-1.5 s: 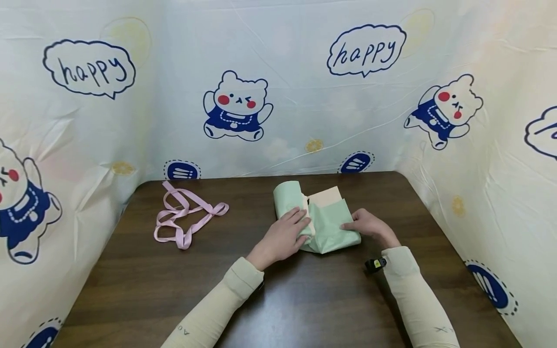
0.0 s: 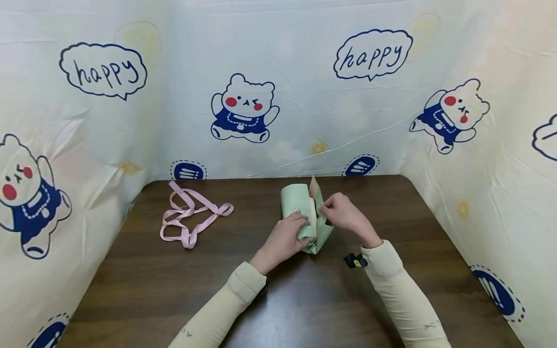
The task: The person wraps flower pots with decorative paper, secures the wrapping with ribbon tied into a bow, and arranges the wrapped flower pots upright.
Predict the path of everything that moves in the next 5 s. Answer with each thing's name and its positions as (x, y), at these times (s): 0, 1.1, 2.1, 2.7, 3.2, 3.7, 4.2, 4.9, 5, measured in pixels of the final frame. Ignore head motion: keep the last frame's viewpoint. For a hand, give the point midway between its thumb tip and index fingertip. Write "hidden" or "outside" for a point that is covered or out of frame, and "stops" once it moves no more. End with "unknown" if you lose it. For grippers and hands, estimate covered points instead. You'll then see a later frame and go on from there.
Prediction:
left hand: (303, 231) (302, 230) (295, 230) (289, 224) (283, 233) (279, 231) (269, 222) (268, 218) (269, 217)
right hand: (315, 215) (306, 216) (300, 218) (294, 220) (289, 221) (288, 220) (287, 225) stops

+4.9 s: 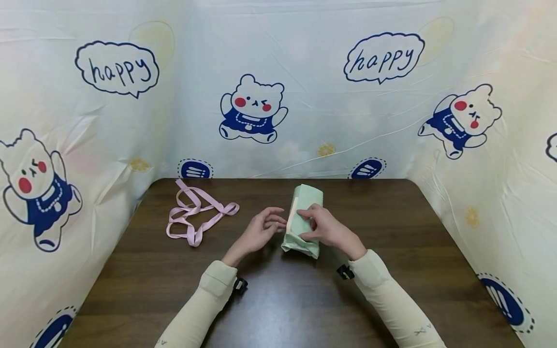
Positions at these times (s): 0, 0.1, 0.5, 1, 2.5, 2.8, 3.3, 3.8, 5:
left hand: (274, 218) (275, 218) (287, 227) (288, 234) stops

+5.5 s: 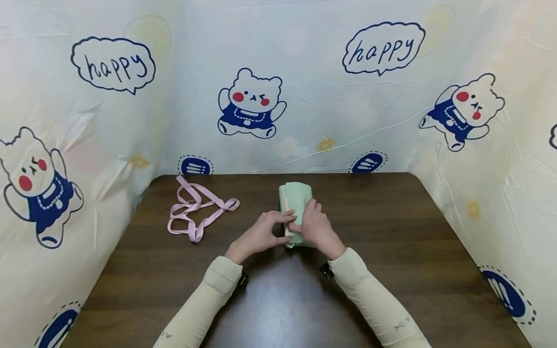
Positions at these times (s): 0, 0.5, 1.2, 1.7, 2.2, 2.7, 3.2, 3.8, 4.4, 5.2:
pink ribbon: (198, 207) (198, 207) (198, 207) (199, 207) (190, 198) (219, 199) (210, 196) (220, 208) (229, 208) (229, 208)
left hand: (287, 230) (279, 226) (204, 203) (180, 193) (147, 134) (214, 139) (258, 166) (274, 189) (284, 218) (291, 223)

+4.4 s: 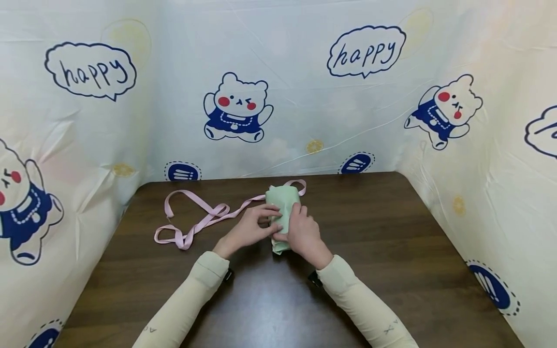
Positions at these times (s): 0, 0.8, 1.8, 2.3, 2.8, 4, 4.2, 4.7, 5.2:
pink ribbon: (218, 214) (218, 214) (220, 214) (235, 214) (254, 205) (306, 215) (326, 219) stops
left hand: (274, 222) (282, 227) (281, 229) stops
right hand: (276, 224) (285, 224) (293, 199) (330, 207) (362, 199) unknown

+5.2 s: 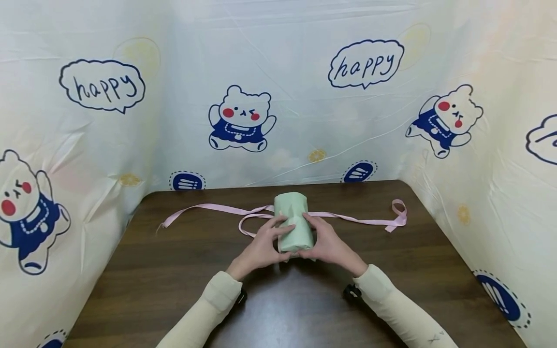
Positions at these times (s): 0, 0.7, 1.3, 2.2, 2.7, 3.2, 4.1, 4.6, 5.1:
flower pot wrapped in green paper: (294, 224) (289, 200) (287, 208) (288, 240) (282, 224) (282, 230) stops
pink ribbon: (315, 215) (315, 215) (315, 215) (315, 215) (315, 215) (315, 215) (254, 220) stops
left hand: (286, 239) (282, 213) (279, 218) (281, 253) (275, 237) (271, 235) (180, 211) (192, 220) (228, 211)
right hand: (291, 232) (286, 206) (283, 212) (286, 245) (278, 230) (278, 235) stops

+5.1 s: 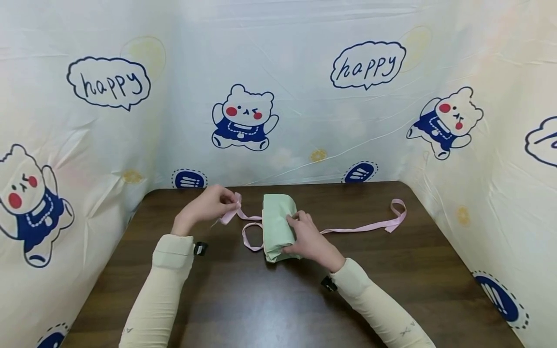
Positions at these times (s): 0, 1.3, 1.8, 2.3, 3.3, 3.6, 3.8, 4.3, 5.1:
pink ribbon: (254, 218) (301, 207) (323, 232) (309, 216) (297, 218) (299, 220) (299, 220) (297, 215) (300, 220)
left hand: (230, 208) (310, 197) (359, 185) (343, 190) (266, 218) (268, 229) (272, 233) (277, 238) (277, 238)

